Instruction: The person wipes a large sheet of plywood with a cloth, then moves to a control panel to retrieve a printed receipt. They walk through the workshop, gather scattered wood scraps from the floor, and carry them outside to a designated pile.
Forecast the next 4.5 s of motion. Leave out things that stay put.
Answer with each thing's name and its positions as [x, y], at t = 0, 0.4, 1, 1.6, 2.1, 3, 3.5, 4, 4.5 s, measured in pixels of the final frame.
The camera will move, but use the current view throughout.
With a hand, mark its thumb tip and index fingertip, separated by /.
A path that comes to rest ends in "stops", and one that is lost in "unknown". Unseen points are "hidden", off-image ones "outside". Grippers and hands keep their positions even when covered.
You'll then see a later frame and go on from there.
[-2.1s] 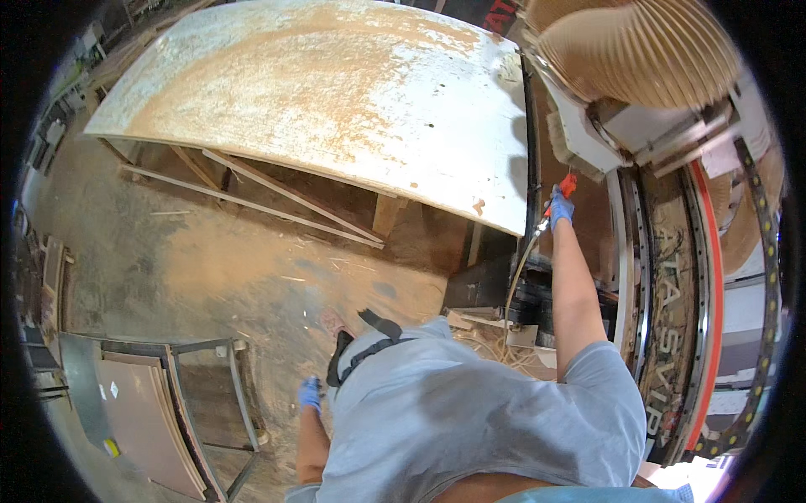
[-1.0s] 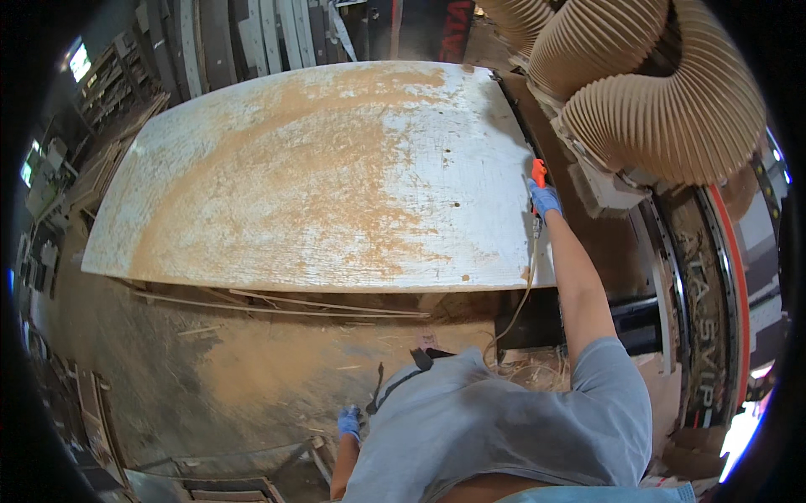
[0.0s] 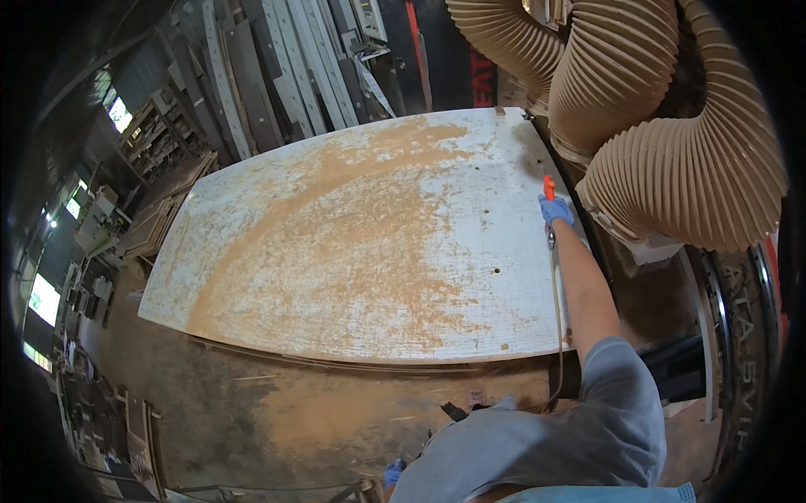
orange air blow gun: [549, 189] [550, 194] [639, 326] outside outside [719, 457] [693, 438] [665, 435] [640, 446]
left hand: [401, 456]/[404, 460] [398, 451]/[401, 454] [374, 469]/[375, 470] [430, 459]/[429, 458] [518, 486]/[516, 481] [685, 481]/[693, 464] [705, 478]/[700, 476] [703, 466]/[700, 454] [668, 446]/[659, 446]
right hand: [539, 196]/[548, 206] [543, 204]/[552, 215] [608, 351]/[606, 341] outside outside unknown

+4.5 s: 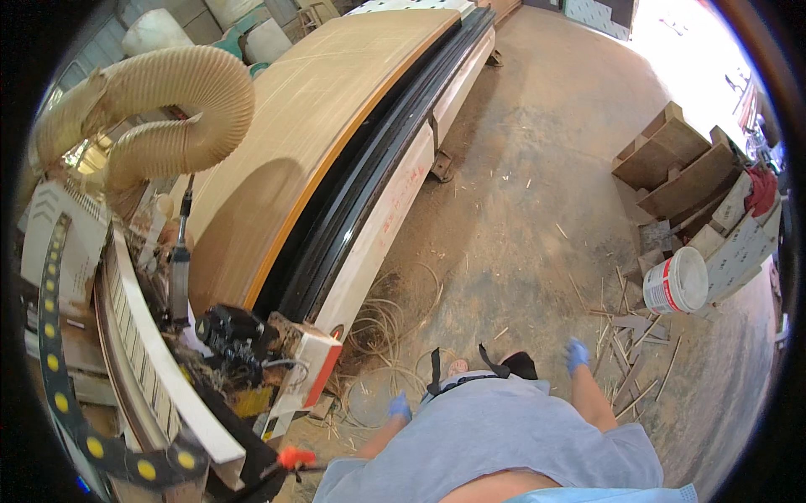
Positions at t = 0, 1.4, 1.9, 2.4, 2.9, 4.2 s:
left hand: [407, 387]/[404, 390] [420, 135]/[407, 133] [479, 124]/[472, 132] [480, 66]/[476, 71] [503, 39]/[498, 41] [489, 17]/[490, 19]
right hand: [571, 345]/[567, 345] [577, 158]/[579, 161] [568, 98]/[569, 102] [540, 64]/[542, 68] [566, 62]/[567, 66] [512, 11]/[512, 14]

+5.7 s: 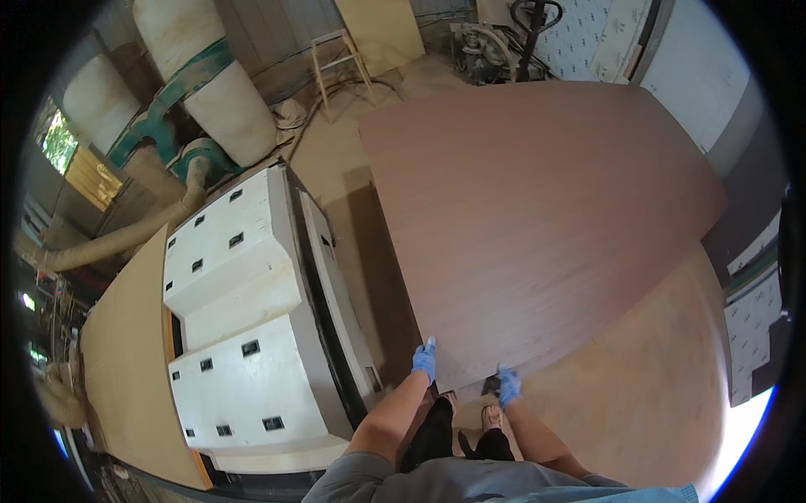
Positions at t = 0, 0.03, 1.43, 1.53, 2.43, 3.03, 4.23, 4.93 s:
large brown laminated plywood sheet: [535, 207] [536, 209] [457, 394] [436, 408] [614, 287] [665, 246] [641, 237] [601, 283]
left hand: [432, 337]/[426, 343] [433, 339]/[427, 345] outside outside [589, 405]/[579, 386] [623, 351]/[608, 348] [697, 329]/[683, 331] [650, 377]/[639, 363]
right hand: [502, 362]/[502, 367] [509, 360]/[508, 364] outside outside [644, 468]/[637, 466] [698, 354]/[693, 357] [715, 235]/[710, 241] [707, 229]/[699, 238]

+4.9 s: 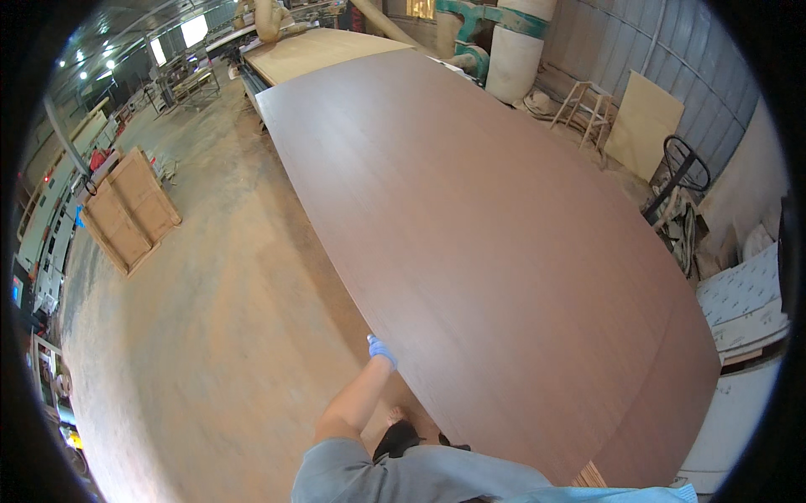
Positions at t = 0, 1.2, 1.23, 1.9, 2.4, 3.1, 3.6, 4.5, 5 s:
large brown laminated plywood sheet: [460, 226] [358, 102] [353, 102] [316, 75] [303, 63] [294, 57] [298, 51] [304, 60] [299, 55]
left hand: [369, 332]/[389, 330] [330, 169]/[322, 186] [326, 167]/[318, 183] [288, 121]/[283, 135] [273, 102]/[269, 113] [268, 87]/[267, 97] [273, 78]/[271, 85] [256, 86]/[255, 88] [271, 69]/[268, 69]
right hand: [578, 430]/[562, 427] [428, 236]/[419, 244] [422, 233]/[414, 241] [335, 150]/[349, 142] [297, 119]/[304, 116] [283, 98]/[290, 94] [294, 85]/[300, 82] [300, 92]/[305, 92] [305, 89]/[309, 92]

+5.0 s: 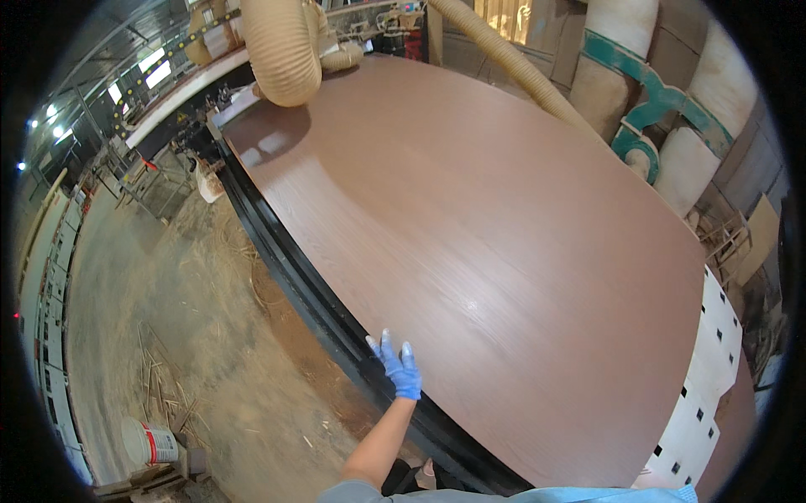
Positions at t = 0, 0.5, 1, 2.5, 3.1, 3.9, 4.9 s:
large brown laminated plywood sheet: [466, 226] [446, 235] [413, 220] [401, 184] [457, 147] stops
left hand: [411, 345]/[387, 332] [380, 343]/[369, 327] [320, 281]/[313, 271] [314, 279]/[302, 271] [283, 496]/[288, 501] [178, 361]/[182, 365] [137, 260]/[139, 263]
right hand: [627, 472]/[630, 472] [625, 448]/[627, 450] [604, 445]/[607, 450] [440, 315]/[449, 300] [288, 351]/[288, 333] [247, 293]/[251, 293] [192, 240]/[198, 241]

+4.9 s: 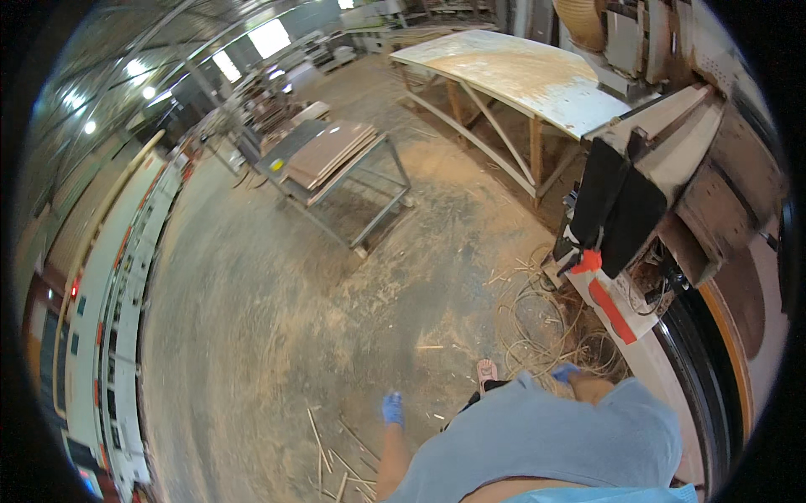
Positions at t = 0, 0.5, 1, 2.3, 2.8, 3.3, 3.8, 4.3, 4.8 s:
yellow tape roll: [277, 165] [277, 165] [277, 165] [277, 165] [277, 165] [277, 165] [292, 170] [318, 122] [341, 126]
left hand: [398, 392]/[397, 391] [407, 338]/[405, 343] [394, 205]/[393, 209] [368, 131]/[356, 133] [361, 130]/[351, 135] [304, 155]/[294, 158] [299, 169]/[293, 173] [323, 123]/[323, 126] [343, 128]/[337, 130]
right hand: [551, 376]/[557, 375] [471, 266]/[473, 268] [510, 264]/[511, 270] [450, 124]/[453, 126] [406, 110]/[408, 112] [398, 102]/[400, 104] [394, 105]/[397, 106] [401, 109]/[406, 111] [397, 98]/[400, 101]

